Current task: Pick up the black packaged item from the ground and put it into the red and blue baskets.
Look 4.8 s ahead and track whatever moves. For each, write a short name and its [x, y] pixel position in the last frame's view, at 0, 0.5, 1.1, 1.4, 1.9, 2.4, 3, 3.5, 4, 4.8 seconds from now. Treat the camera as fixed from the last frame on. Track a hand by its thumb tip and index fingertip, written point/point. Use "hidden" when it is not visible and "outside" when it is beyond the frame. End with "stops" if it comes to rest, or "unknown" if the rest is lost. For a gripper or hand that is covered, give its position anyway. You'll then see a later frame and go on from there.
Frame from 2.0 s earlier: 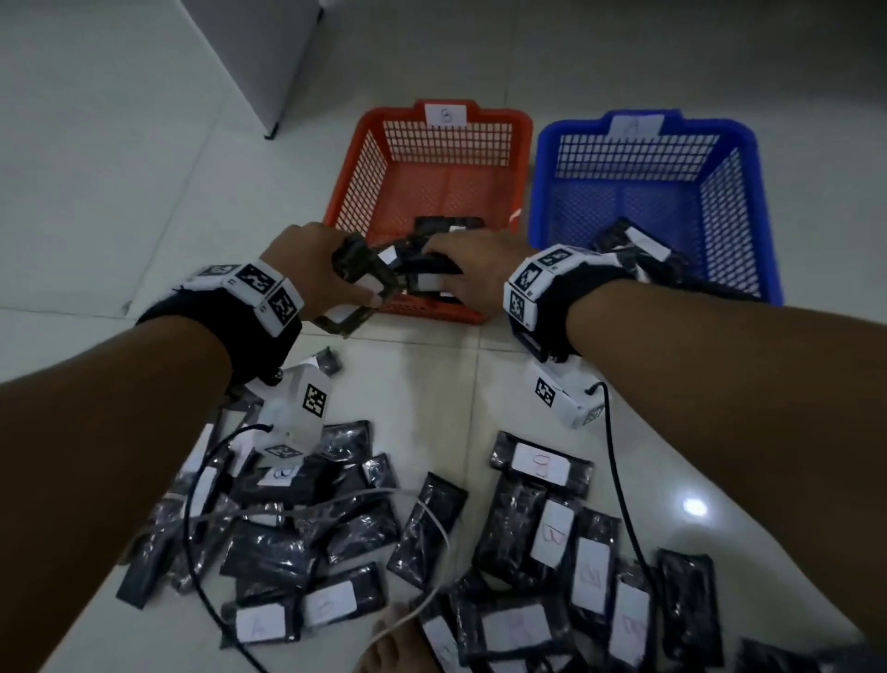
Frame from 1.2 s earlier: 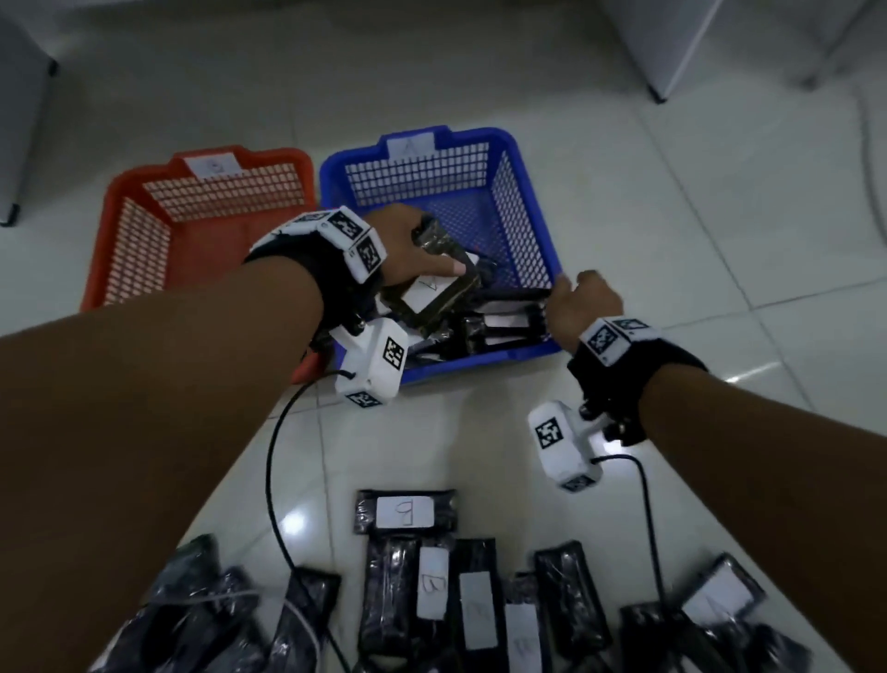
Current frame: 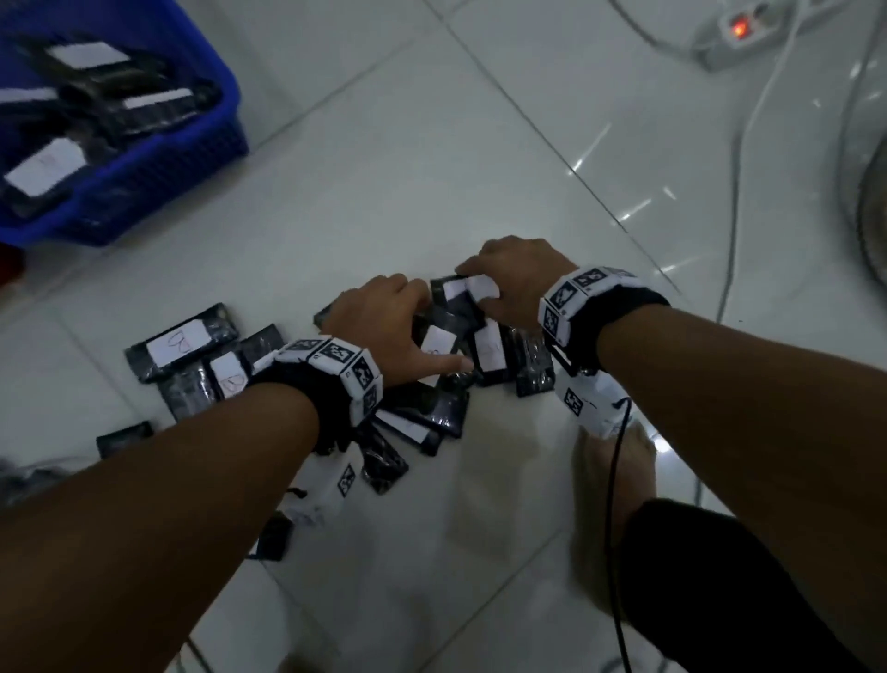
black packet with white label: [438, 340] [313, 269] outside outside outside stops
black packet with white label: [464, 291] [408, 229] [3, 168] [19, 180] [41, 162] stops
black packet with white label: hidden hidden hidden hidden hidden [442, 310] [421, 278] [202, 280] outside outside
black packet with white label: [534, 361] [534, 361] [534, 361] [534, 361] [534, 361] [532, 374] [503, 305] [340, 268] [98, 241] [108, 108]
left hand: [466, 361]/[423, 316] [326, 280]/[296, 268] outside outside [167, 209]/[145, 166] [452, 337]/[440, 291] [416, 296]/[413, 286] [208, 233]/[238, 270] outside outside
right hand: [480, 298]/[460, 274] [429, 245]/[415, 218] outside [12, 182]/outside [221, 193]/[208, 141] [514, 313]/[531, 290] [493, 320]/[505, 280] [292, 245]/[308, 238] [14, 237]/[29, 236] [114, 103]/[86, 75]

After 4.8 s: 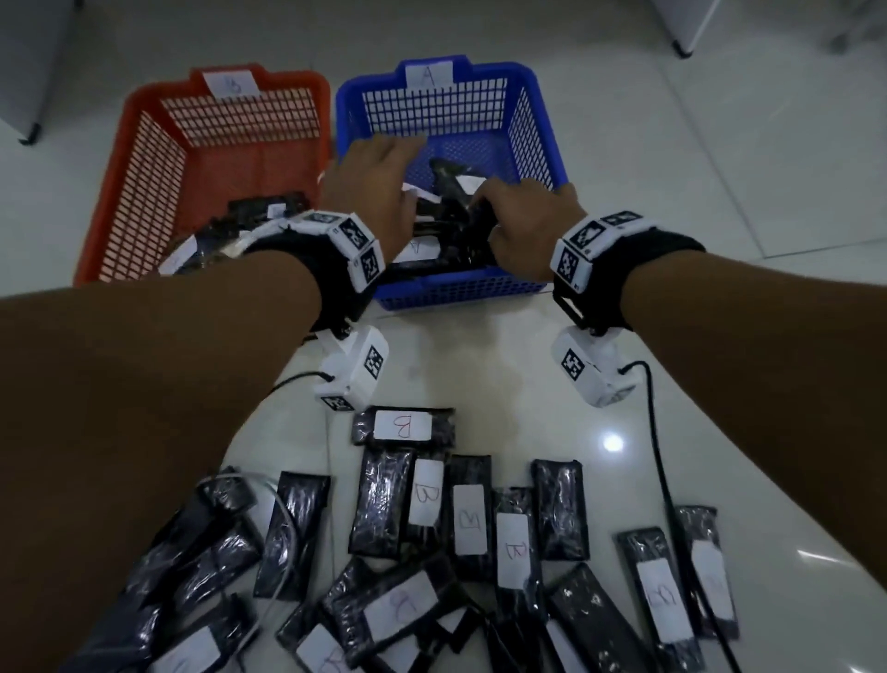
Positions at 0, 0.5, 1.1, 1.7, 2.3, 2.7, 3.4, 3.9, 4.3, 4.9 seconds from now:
black packet with white label: [478, 229] [514, 243] stops
black packet with white label: [560, 509] [560, 509] [623, 523] [523, 433] [108, 281] [123, 234] [487, 199] [453, 230] stops
black packet with white label: [708, 569] [693, 548] [679, 528] [616, 366] [284, 242] [244, 213] [244, 213] hidden hidden hidden
black packet with white label: [660, 597] [660, 597] [660, 597] [660, 597] [660, 597] [660, 597] [660, 597] [660, 597] [655, 582] [763, 479]
black packet with white label: [599, 624] [599, 624] [599, 624] [599, 624] [599, 624] [599, 624] [599, 624] [599, 624] [601, 634] [618, 468]
left hand: [412, 194]/[419, 141] [589, 406]/[585, 365] [610, 560]/[612, 482] [566, 398]/[551, 422] [120, 286]/[96, 285] [141, 230]/[121, 227] [507, 218]/[496, 184] [614, 435]/[603, 407] [587, 671]/[603, 602] [609, 509]/[609, 490]
right hand: [495, 232]/[483, 205] [638, 384]/[642, 334] [686, 573]/[713, 555] [622, 403]/[640, 392] [259, 260]/[257, 237] [225, 217]/[191, 171] [569, 238]/[575, 250] [634, 410]/[643, 400] [637, 613]/[668, 565] [742, 495]/[763, 488]

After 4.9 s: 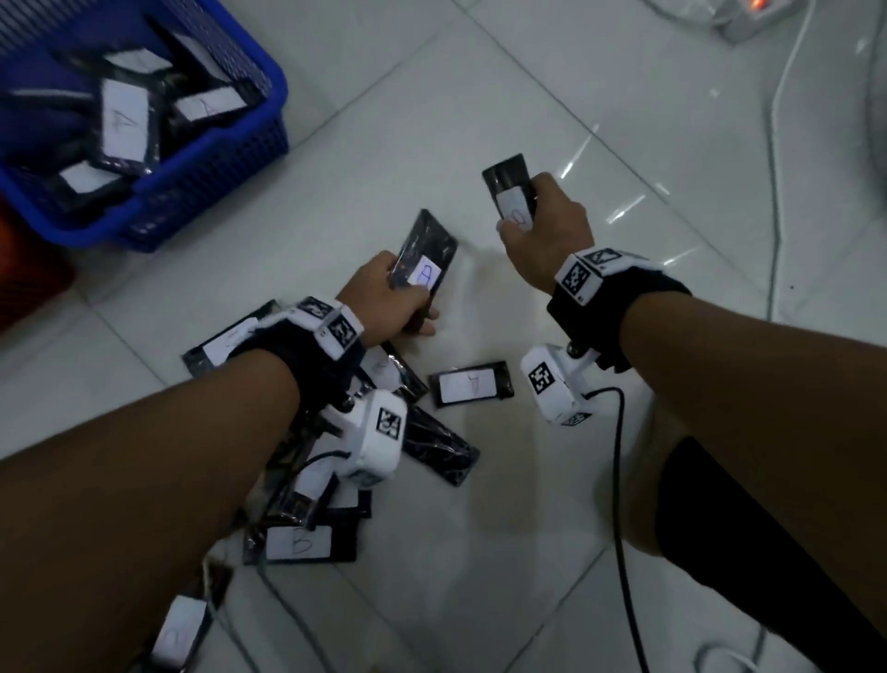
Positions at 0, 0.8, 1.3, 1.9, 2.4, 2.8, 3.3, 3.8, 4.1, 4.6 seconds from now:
black packet with white label: [511, 197] outside outside hidden hidden hidden hidden hidden hidden hidden
black packet with white label: [423, 260] outside outside [118, 63] [72, 106] stops
black packet with white label: [327, 368] [327, 368] [327, 368] [327, 368] [327, 368] [332, 368] [310, 324] [93, 317] outside outside
black packet with white label: [378, 364] [378, 364] [378, 364] [378, 364] [378, 364] [381, 369] [316, 263] [133, 216] outside outside
left hand: [423, 292]/[419, 279] outside outside [126, 96]/[105, 60] [233, 259]/[219, 250] [329, 364]/[309, 379] [321, 351]/[295, 352] [107, 352]/[55, 349] outside outside
right hand: [505, 218]/[519, 206] outside outside [247, 77]/[273, 78] [290, 154]/[319, 109] [356, 364]/[360, 314] [321, 276]/[317, 262] [146, 230]/[123, 202] outside outside

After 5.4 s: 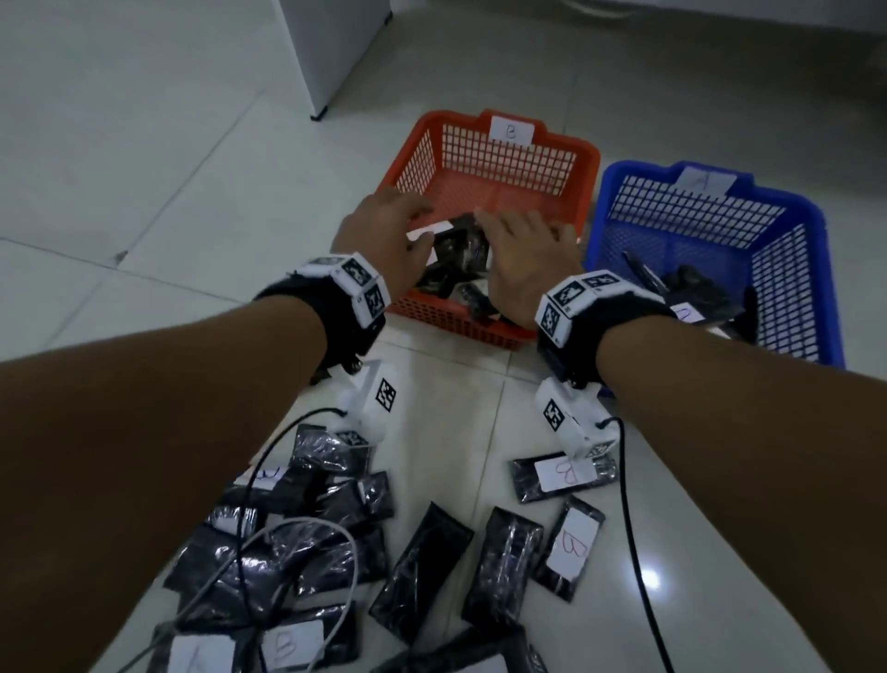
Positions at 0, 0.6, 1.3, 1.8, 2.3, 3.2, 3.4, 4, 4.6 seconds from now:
black packet with white label: outside outside outside outside [717, 391] [648, 330] stops
black packet with white label: outside outside outside [718, 589] [788, 398] [705, 343] stops
black packet with white label: [563, 473] [563, 473] [563, 473] [563, 473] [563, 473] [563, 473] [558, 482] [649, 469] [534, 265]
black packet with white label: [570, 545] [570, 545] [570, 545] [570, 545] [570, 545] [570, 545] [579, 555] [592, 493] [452, 240]
left hand: [429, 239]/[430, 217] [618, 636]/[586, 589] outside outside/[673, 657] [750, 416]/[715, 386] [601, 498]/[575, 482] [578, 572]/[548, 552] [586, 507]/[567, 486] [470, 241]/[456, 234]
right hand: [490, 270]/[482, 212] [652, 576]/[632, 521] outside [735, 615]/[722, 584] [830, 414]/[804, 383] [637, 485]/[623, 468] [577, 492]/[557, 448] [646, 493]/[652, 464] [530, 274]/[532, 252]

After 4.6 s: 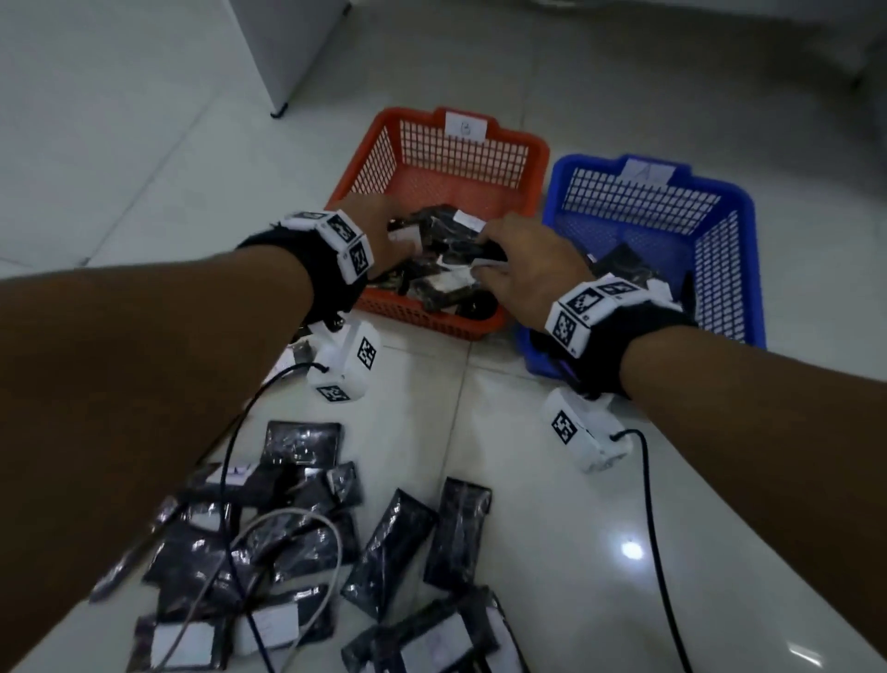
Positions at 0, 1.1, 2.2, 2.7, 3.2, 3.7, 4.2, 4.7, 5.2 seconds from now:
black packet with white label: [459, 533] [453, 552] [476, 421] [537, 283] [592, 275] [616, 272] stops
black packet with white label: [435, 642] [436, 642] [393, 470] [396, 260] [461, 241] hidden hidden hidden hidden
black packet with white label: outside outside outside outside outside outside outside [405, 492] [412, 252]
black packet with white label: [482, 621] [482, 621] [482, 621] [482, 621] [482, 621] [482, 621] [478, 603] [475, 463] [493, 273]
left hand: [420, 236]/[408, 230] [458, 640]/[416, 588] [420, 431]/[418, 455] [413, 276]/[390, 267] [487, 251]/[463, 229] [431, 423]/[407, 402] [395, 662]/[323, 635] [423, 495]/[407, 483] [420, 256]/[416, 234]
right hand: [475, 266]/[477, 245] [487, 551]/[441, 535] [478, 446]/[487, 414] [546, 304]/[543, 274] [598, 281]/[605, 249] [484, 433]/[479, 406] [462, 622]/[473, 558] [473, 485]/[478, 460] [498, 282]/[492, 261]

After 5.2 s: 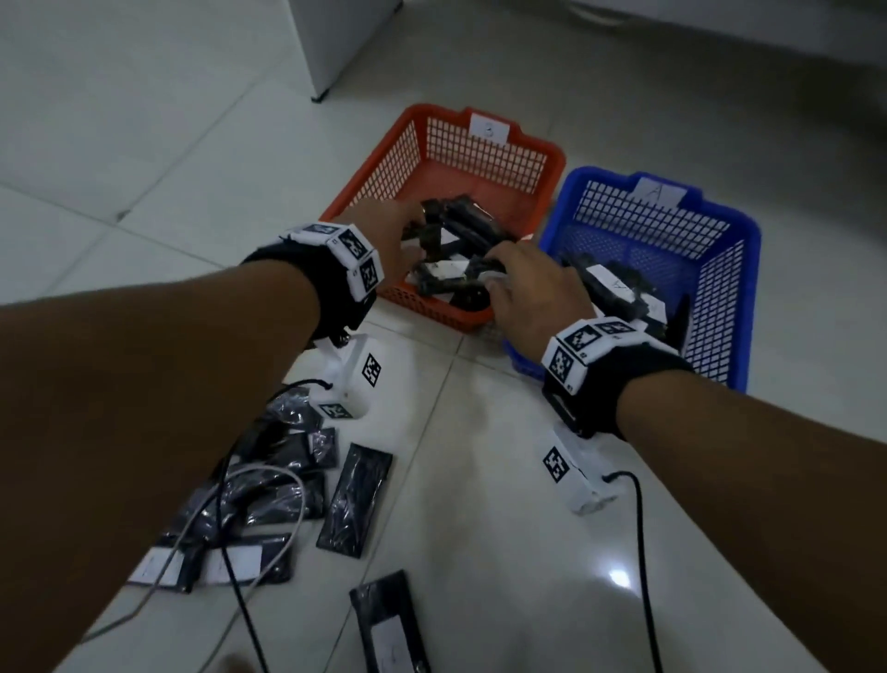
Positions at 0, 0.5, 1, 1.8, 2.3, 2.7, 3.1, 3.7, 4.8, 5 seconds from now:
black packet with white label: [413, 239] [395, 218] hidden hidden hidden hidden hidden hidden hidden hidden
black packet with white label: [485, 268] [440, 219] hidden hidden hidden hidden hidden hidden hidden hidden
black packet with white label: [388, 631] [388, 631] [388, 631] [422, 534] [439, 310] [490, 236] [447, 232] [460, 238] stops
black packet with white label: [355, 500] [355, 500] [357, 494] [356, 475] [351, 324] [394, 209] [404, 194] [662, 286] hidden hidden
left hand: [420, 243]/[420, 223] [380, 246]/[381, 198] [360, 480]/[345, 459] [361, 456]/[373, 467] [369, 334]/[365, 334] [414, 217]/[390, 207] [421, 195]/[396, 188] [674, 302]/[656, 283] [228, 438]/[228, 414] [226, 448]/[247, 413]
right hand: [488, 277]/[486, 257] [444, 258]/[440, 213] [386, 503]/[397, 484] [413, 544]/[423, 512] [435, 327]/[439, 299] [495, 246]/[493, 222] [440, 236]/[442, 192] [732, 367]/[757, 370] [307, 404]/[307, 396] [295, 411]/[294, 399]

